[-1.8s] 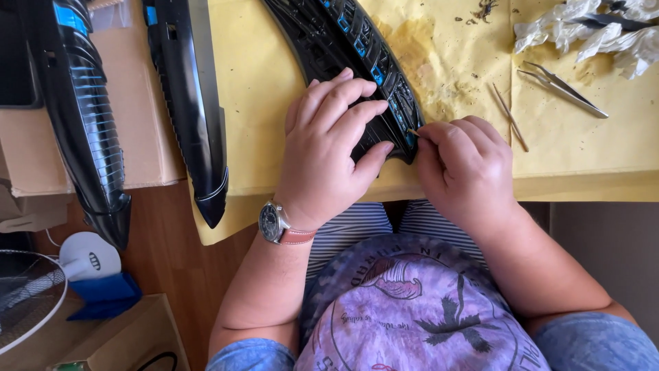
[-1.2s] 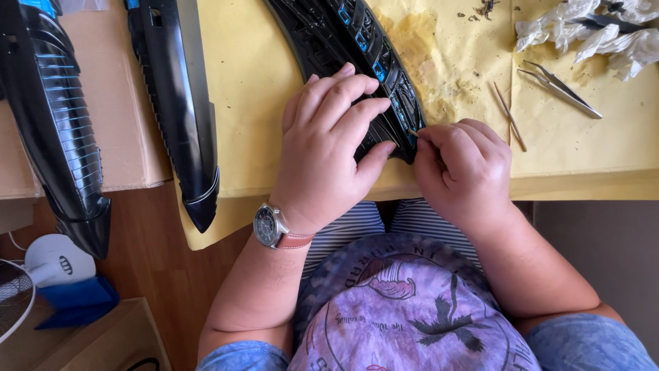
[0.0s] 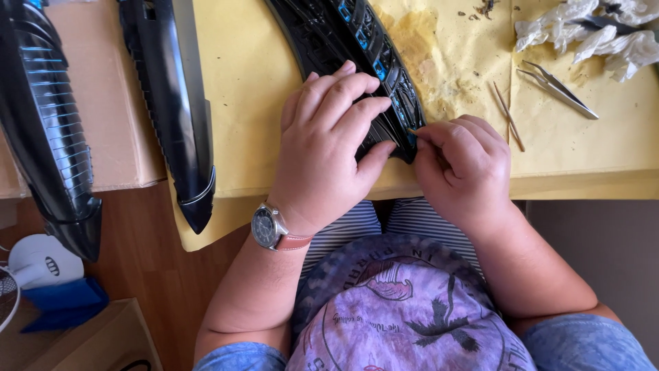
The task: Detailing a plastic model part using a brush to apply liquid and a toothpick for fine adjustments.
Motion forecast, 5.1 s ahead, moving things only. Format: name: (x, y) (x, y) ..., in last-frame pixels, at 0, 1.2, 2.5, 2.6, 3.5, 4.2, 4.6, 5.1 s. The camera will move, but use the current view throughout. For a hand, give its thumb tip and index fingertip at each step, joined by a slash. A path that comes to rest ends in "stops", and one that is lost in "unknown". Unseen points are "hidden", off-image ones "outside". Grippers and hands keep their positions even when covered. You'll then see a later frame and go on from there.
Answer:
wooden toothpick: (415, 132) (414, 130) (413, 128) (413, 130) (444, 125) (431, 114) (474, 97) (505, 43)
right hand: (431, 137)/(421, 138) (428, 134)/(422, 139) (427, 129)/(419, 133) (430, 132)/(420, 136) (424, 123)/(412, 121) (423, 106)/(421, 114) (469, 91)/(461, 99) (517, 115)/(532, 113)

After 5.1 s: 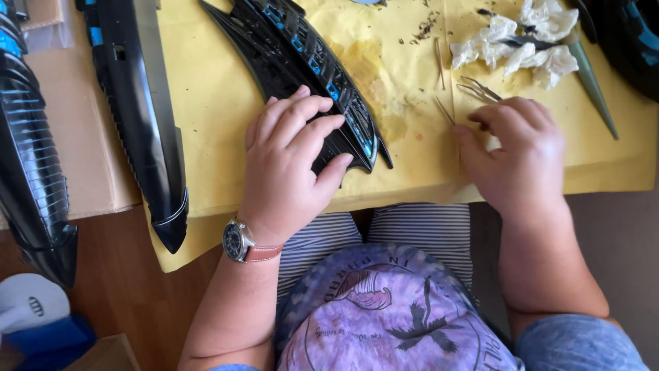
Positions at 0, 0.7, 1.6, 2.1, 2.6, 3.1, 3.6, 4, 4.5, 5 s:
wooden toothpick: (451, 121) (423, 162) (366, 142) (368, 146) (367, 145) stops
right hand: (462, 122)/(474, 121) (412, 162)/(400, 152) (383, 168)/(372, 160) (384, 169)/(376, 163) (376, 168)/(374, 162) (376, 162)/(375, 162) stops

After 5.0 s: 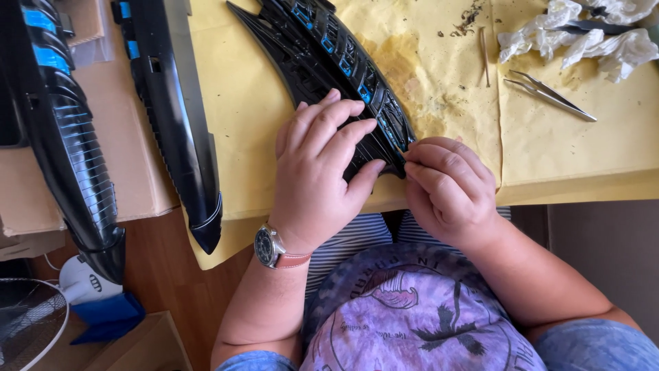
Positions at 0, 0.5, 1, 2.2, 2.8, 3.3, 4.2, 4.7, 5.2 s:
left hand: (381, 156)/(374, 125) (382, 157)/(375, 126) (381, 156)/(374, 125) (386, 155)/(381, 126) (385, 155)/(380, 126) (387, 157)/(380, 126) (396, 169)/(382, 132) stops
right hand: (411, 170)/(410, 169) (413, 169)/(414, 170) (414, 167)/(413, 167) (427, 163)/(423, 159) (422, 160)/(418, 155) stops

